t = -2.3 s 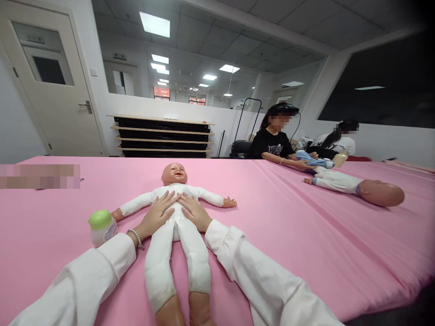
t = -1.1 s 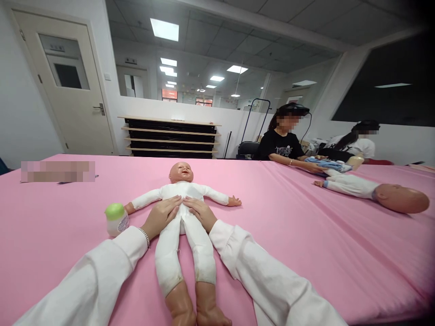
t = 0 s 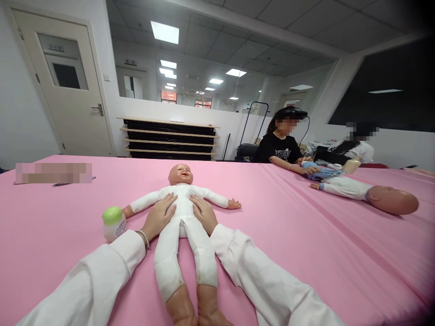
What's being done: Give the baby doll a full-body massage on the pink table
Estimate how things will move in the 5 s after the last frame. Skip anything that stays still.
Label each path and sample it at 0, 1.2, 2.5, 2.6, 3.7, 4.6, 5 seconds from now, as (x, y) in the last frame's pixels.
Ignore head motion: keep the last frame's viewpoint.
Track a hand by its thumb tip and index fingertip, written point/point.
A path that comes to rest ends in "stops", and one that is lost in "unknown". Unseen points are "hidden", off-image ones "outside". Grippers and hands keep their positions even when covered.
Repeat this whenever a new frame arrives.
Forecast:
left hand: (175, 206)/(179, 197) (179, 204)/(181, 195) (176, 204)/(177, 195) (174, 205)/(175, 197) (182, 211)/(188, 202) (175, 205)/(175, 196) (181, 205)/(185, 194)
right hand: (193, 205)/(187, 199) (188, 206)/(184, 195) (191, 205)/(188, 196) (193, 206)/(191, 198) (185, 211)/(180, 201) (192, 205)/(193, 196) (185, 204)/(181, 194)

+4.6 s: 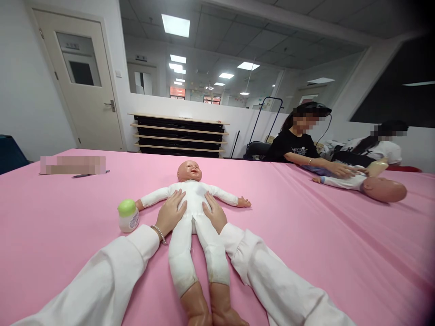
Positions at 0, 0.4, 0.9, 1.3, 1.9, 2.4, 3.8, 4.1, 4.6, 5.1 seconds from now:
left hand: (185, 202)/(186, 193) (192, 202)/(196, 191) (200, 203)/(206, 199) (196, 193)/(194, 185) (185, 188)/(184, 181) (163, 194)/(162, 188) (163, 192)/(163, 188) (155, 192)/(153, 193) stops
right hand: (202, 203)/(203, 193) (195, 202)/(191, 191) (207, 200)/(207, 193) (208, 202)/(206, 193) (207, 202)/(206, 192) (184, 197)/(181, 189) (210, 195)/(211, 188) (218, 193)/(218, 191) (209, 279)/(194, 261) (192, 255)/(181, 230)

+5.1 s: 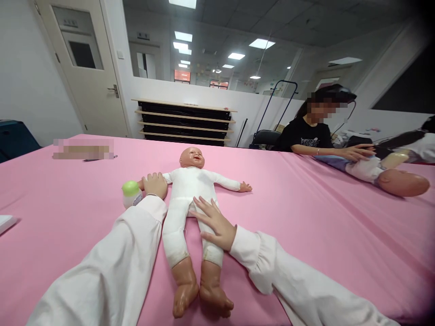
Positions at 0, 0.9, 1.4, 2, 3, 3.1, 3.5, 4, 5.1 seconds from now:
left hand: (163, 178)/(160, 177) (180, 264)/(195, 245) (195, 229)/(200, 208) (185, 213)/(185, 193) (182, 248)/(197, 248) (179, 243)/(194, 245) (158, 207)/(164, 205) (186, 192)/(181, 180) (185, 187)/(182, 178)
right hand: (199, 234)/(188, 211) (211, 273)/(196, 255) (212, 273)/(197, 257) (211, 271)/(198, 256) (212, 272)/(198, 255) (212, 272)/(198, 256) (225, 232)/(217, 222) unknown

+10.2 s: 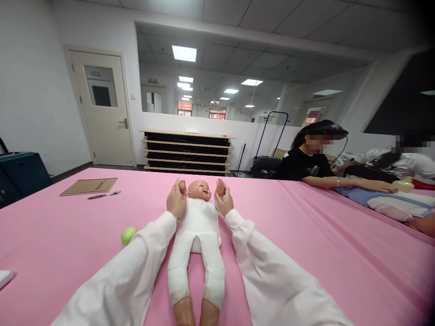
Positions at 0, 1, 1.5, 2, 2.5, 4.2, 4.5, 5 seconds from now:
left hand: (185, 191)/(179, 180) (185, 189)/(181, 181) (185, 193)/(180, 189) (172, 238)/(179, 238) (183, 188)/(182, 184) (182, 187)/(178, 185) (174, 198)/(173, 194) (181, 201)/(181, 197)

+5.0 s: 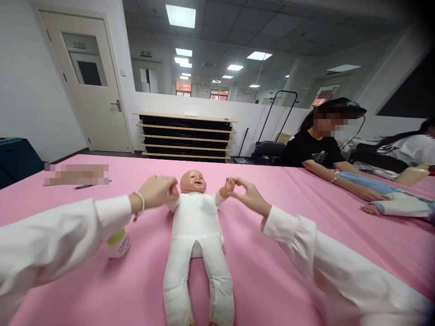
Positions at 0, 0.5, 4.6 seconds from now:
left hand: (174, 194)/(174, 188) (176, 183)/(174, 187) (183, 197)/(177, 182)
right hand: (226, 191)/(225, 182) (214, 179)/(214, 185) (206, 194)/(209, 186)

